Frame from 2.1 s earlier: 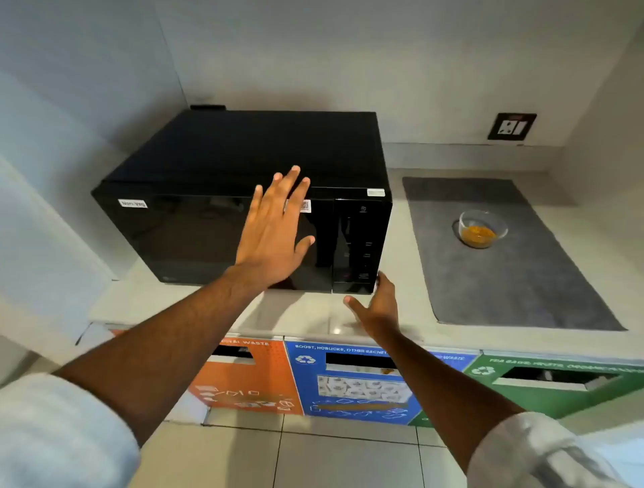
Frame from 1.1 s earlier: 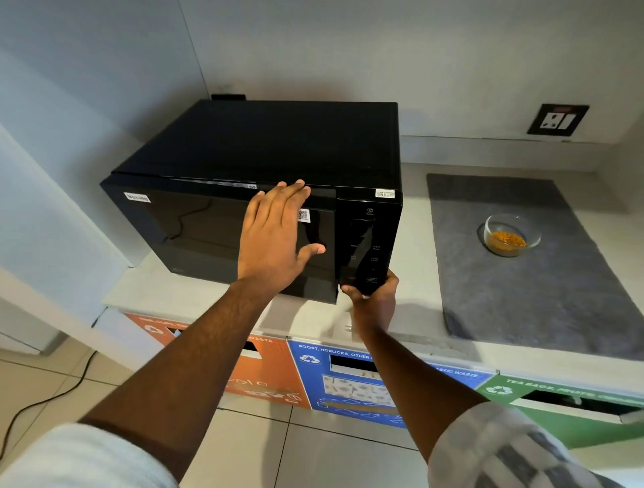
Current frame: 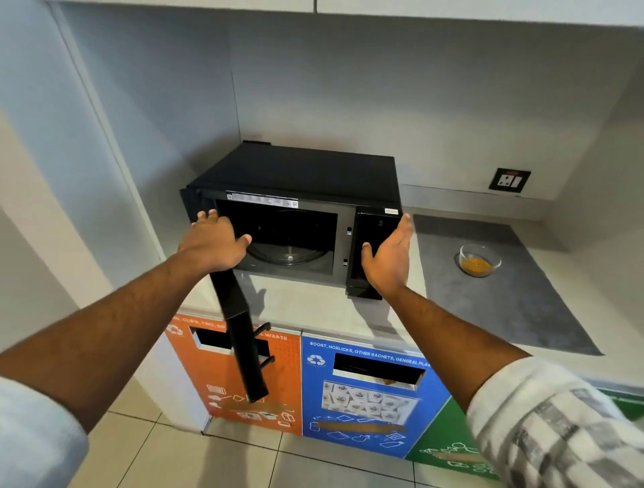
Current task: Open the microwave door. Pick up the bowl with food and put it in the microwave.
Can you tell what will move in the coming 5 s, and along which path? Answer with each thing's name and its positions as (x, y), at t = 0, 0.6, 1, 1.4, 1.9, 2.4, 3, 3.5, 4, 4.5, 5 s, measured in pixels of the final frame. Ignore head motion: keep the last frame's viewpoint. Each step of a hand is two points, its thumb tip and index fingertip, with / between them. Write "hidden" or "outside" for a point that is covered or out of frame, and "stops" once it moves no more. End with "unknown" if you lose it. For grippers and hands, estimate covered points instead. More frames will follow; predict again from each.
black microwave door: (226, 292) (165, 307) (138, 303) (139, 300) (147, 288) (157, 277) stops
left hand: (249, 237)/(222, 225) (195, 269)/(168, 222) (169, 275)/(150, 220) (167, 276)/(148, 220) (179, 282)/(172, 242) (326, 297)/(311, 268) (480, 300)/(449, 283) (461, 274)/(456, 276) (457, 253)/(465, 254) (464, 248)/(469, 246) (467, 254)/(475, 253)
right hand: (365, 243)/(404, 218) (367, 250)/(397, 213) (368, 252)/(396, 213) (371, 258)/(394, 213) (356, 278)/(391, 235) (425, 312)/(456, 270) (525, 322)/(546, 299) (524, 281)/(521, 278) (497, 258)/(489, 256) (492, 252)/(482, 248) (494, 261)/(485, 258)

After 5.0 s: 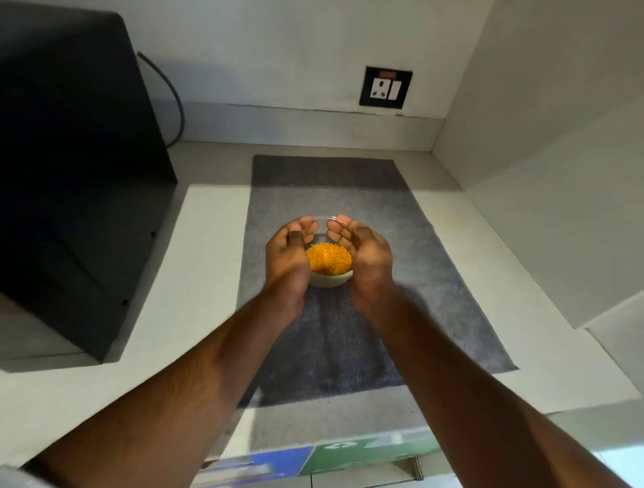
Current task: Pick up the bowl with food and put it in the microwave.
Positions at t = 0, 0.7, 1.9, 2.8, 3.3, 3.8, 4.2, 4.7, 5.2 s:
glass bowl with orange food: (327, 254) (335, 411) hidden outside outside outside outside outside outside
left hand: (298, 224)/(315, 220) (254, 339)/(306, 317) unknown
right hand: (351, 229)/(337, 224) (385, 333)/(354, 313) unknown

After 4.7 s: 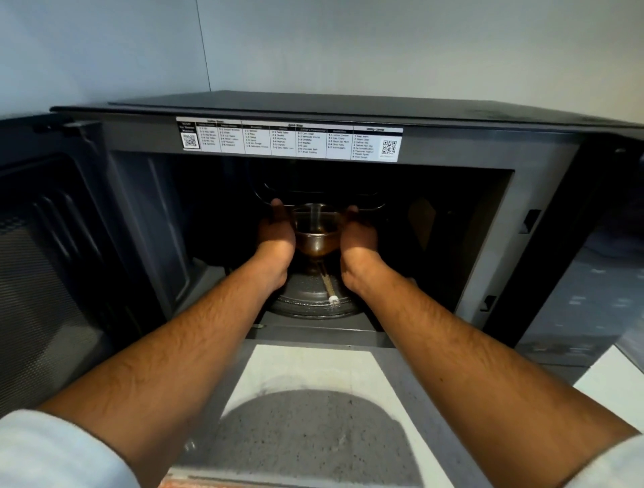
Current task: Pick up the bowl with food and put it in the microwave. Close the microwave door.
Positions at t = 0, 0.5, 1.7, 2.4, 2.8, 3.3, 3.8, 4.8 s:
black microwave door: (55, 267) (55, 267) (55, 267) outside outside outside outside (336, 291)
left hand: (275, 198)/(296, 211) (288, 227)/(297, 226) outside/(195, 352) unknown
right hand: (350, 211)/(329, 213) (339, 234)/(328, 226) (473, 348)/(471, 278) outside outside outside/(620, 114) outside/(625, 116) outside/(614, 96)

